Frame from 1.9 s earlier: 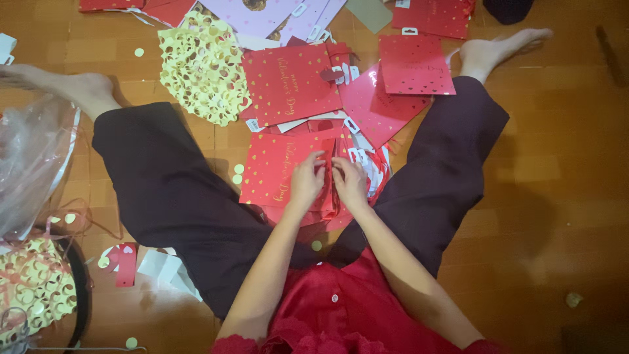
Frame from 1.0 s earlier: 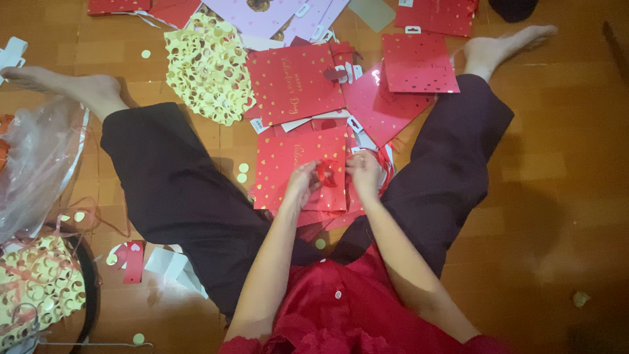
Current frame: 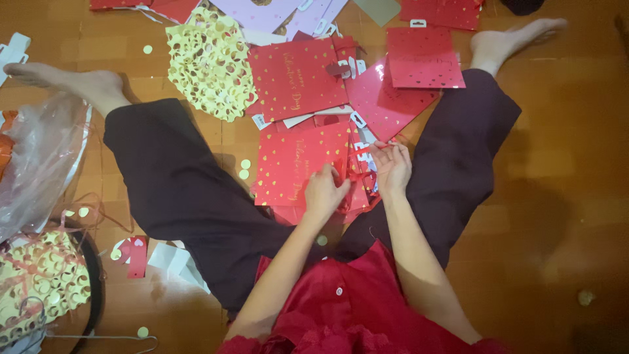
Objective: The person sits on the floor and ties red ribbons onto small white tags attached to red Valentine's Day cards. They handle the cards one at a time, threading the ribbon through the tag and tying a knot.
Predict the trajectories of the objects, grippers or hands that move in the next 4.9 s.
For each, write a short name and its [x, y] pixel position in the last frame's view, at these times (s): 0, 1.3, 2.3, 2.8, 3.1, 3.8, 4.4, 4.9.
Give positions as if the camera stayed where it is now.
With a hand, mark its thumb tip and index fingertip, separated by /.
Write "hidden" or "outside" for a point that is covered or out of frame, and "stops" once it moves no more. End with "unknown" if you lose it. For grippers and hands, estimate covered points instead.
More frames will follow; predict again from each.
red Valentine's gift bag with gold hearts: [302, 165] [291, 159] [304, 82] stops
red ribbon: [340, 172] [326, 145] [351, 89] stops
left hand: [348, 181]/[334, 176] [317, 162]/[310, 169] [68, 57]/[11, 57] [362, 174]/[344, 154] [359, 178]/[342, 149] [330, 179]/[335, 155] [314, 154]/[303, 130] [327, 186]/[326, 180]
right hand: [398, 146]/[392, 145] [330, 186]/[345, 145] [384, 146]/[385, 132] [391, 147]/[390, 142] [376, 152]/[374, 148] [351, 173]/[349, 165] [354, 171]/[346, 161] [363, 152]/[368, 160]

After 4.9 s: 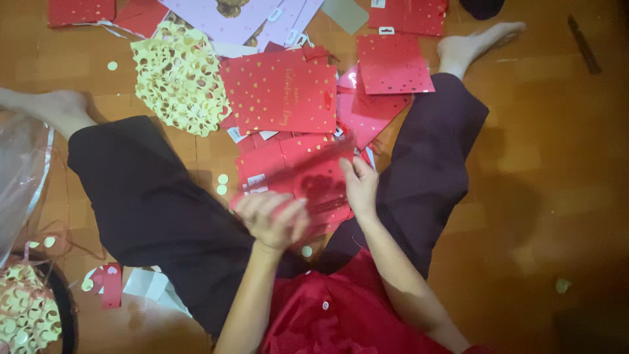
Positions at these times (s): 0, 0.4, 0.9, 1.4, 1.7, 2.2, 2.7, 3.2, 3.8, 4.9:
red Valentine's gift bag with gold hearts: [295, 182] [284, 170] [281, 167] [279, 167] [280, 166] [281, 168] [281, 167] [281, 165] [285, 168] [285, 168]
red ribbon: hidden hidden hidden [355, 153] [345, 156] [338, 158] [336, 159] [333, 159] [297, 162] [297, 164]
left hand: [304, 201]/[301, 197] [322, 175]/[311, 166] [312, 173]/[310, 168] [306, 175]/[306, 171] [306, 174]/[307, 174] [308, 176]/[311, 175] [308, 177]/[310, 172] [312, 174]/[313, 172] [256, 147]/[258, 148] [314, 179]/[314, 181]
right hand: [342, 159]/[348, 167] [329, 180]/[326, 169] [353, 165]/[349, 159] [360, 163]/[358, 159] [341, 168]/[341, 162] [320, 179]/[321, 174] [319, 181]/[320, 177] [321, 176]/[323, 159] [321, 181]/[320, 167] [323, 180]/[324, 165]

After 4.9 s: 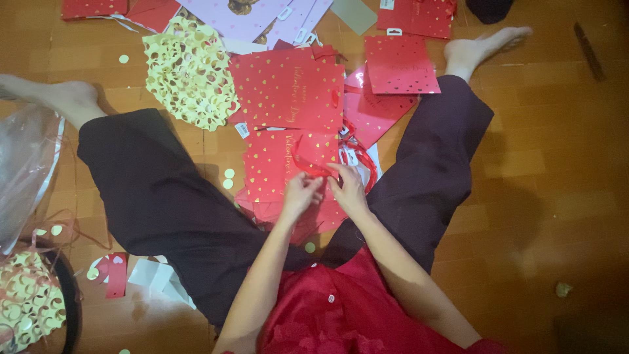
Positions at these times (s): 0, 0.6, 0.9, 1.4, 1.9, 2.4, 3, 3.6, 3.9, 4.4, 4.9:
red ribbon: [305, 163] [306, 164] [322, 168] [329, 163] [329, 164] [329, 162] [328, 163] [327, 165] [319, 166] [329, 180] [331, 173]
left hand: [321, 178]/[320, 180] [285, 154]/[287, 152] [315, 163]/[311, 165] [324, 159]/[322, 154] [324, 158]/[323, 154] [323, 160]/[323, 156] [322, 160]/[321, 158] [325, 164]/[319, 162] [278, 160]/[300, 158] [310, 171]/[316, 166] [333, 189]/[321, 172]
right hand: [330, 179]/[331, 164] [330, 177]/[331, 176] [322, 184]/[328, 174] [332, 175]/[342, 156] [333, 177]/[339, 156] [334, 177]/[337, 156] [334, 179]/[334, 160] [332, 168]/[330, 164] [340, 167]/[340, 163] [375, 151]/[374, 150] [372, 154]/[371, 150]

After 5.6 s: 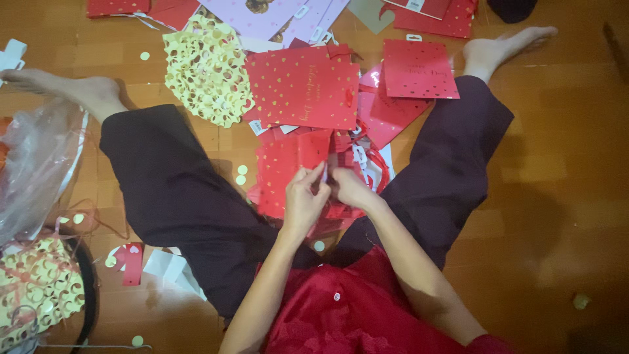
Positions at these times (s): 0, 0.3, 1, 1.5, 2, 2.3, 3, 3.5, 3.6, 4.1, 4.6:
red Valentine's gift bag with gold hearts: [298, 177] [310, 170] [316, 165] [310, 76] [302, 87] stops
red Valentine's gift bag with gold hearts: hidden [280, 176] [280, 176] [280, 176] [303, 166] [302, 168] [293, 174] [305, 158] [301, 153] [293, 162] [296, 169]
red ribbon: hidden hidden [316, 145] [357, 68] hidden hidden hidden hidden hidden hidden hidden
left hand: [325, 185]/[324, 164] [315, 176]/[314, 154] [313, 174]/[307, 151] [309, 168]/[308, 155] [334, 176]/[334, 162] [332, 176]/[329, 167] [313, 171]/[311, 163] [290, 155]/[280, 135] [276, 152]/[271, 137] [340, 188]/[325, 162] [326, 178]/[322, 180]
right hand: [329, 186]/[330, 180] [335, 180]/[327, 166] [323, 209]/[338, 154] [369, 111]/[377, 79] [365, 163]/[361, 160] [351, 177]/[349, 171] [358, 180]/[351, 159] [339, 176]/[349, 174] [348, 168]/[357, 160] [342, 170]/[339, 173] [393, 145]/[390, 142]

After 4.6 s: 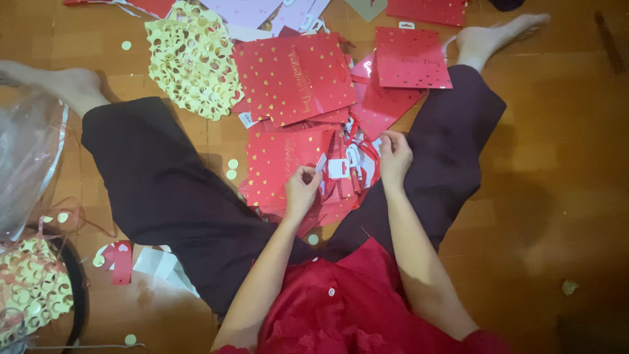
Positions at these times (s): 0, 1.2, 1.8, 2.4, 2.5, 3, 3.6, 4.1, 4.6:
red ribbon: [371, 149] [369, 148] [349, 151] [330, 154] [334, 162] [332, 169] [325, 177] [303, 157] [312, 157]
left hand: [319, 173]/[314, 175] [314, 172]/[311, 176] [311, 173]/[308, 178] [310, 171]/[312, 176] [310, 171]/[313, 179] [315, 180]/[319, 177] [317, 176]/[316, 174] [266, 143]/[267, 144] [291, 134]/[292, 137]
right hand: [387, 139]/[384, 135] [386, 140]/[387, 138] [330, 169]/[328, 156] [325, 171]/[328, 167] [321, 177]/[322, 172] [323, 182]/[327, 180] [330, 173]/[333, 168] [337, 170]/[344, 147] [339, 178]/[330, 172]

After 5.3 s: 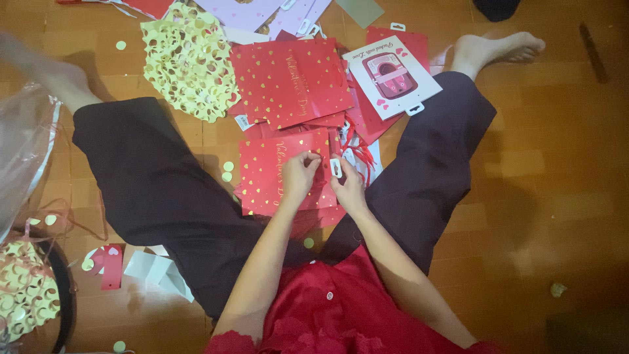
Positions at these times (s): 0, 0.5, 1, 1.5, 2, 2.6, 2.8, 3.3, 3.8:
red ribbon: [318, 167] [322, 164] [327, 166] [323, 162] [328, 164] hidden hidden hidden [301, 157]
left hand: [318, 160]/[316, 158] [319, 164]/[317, 161] [323, 166]/[320, 164] [326, 169]/[319, 173] [322, 169]/[314, 173] [310, 160]/[305, 167] [313, 166]/[308, 173] [308, 167]/[303, 179] [297, 162]/[295, 170]
right hand: [334, 177]/[337, 153] [336, 181]/[329, 160] [338, 177]/[331, 163] [332, 174]/[331, 167] [352, 160]/[349, 161] [327, 193]/[324, 182] [325, 191]/[320, 161] [328, 204]/[313, 194] [325, 195]/[348, 156]

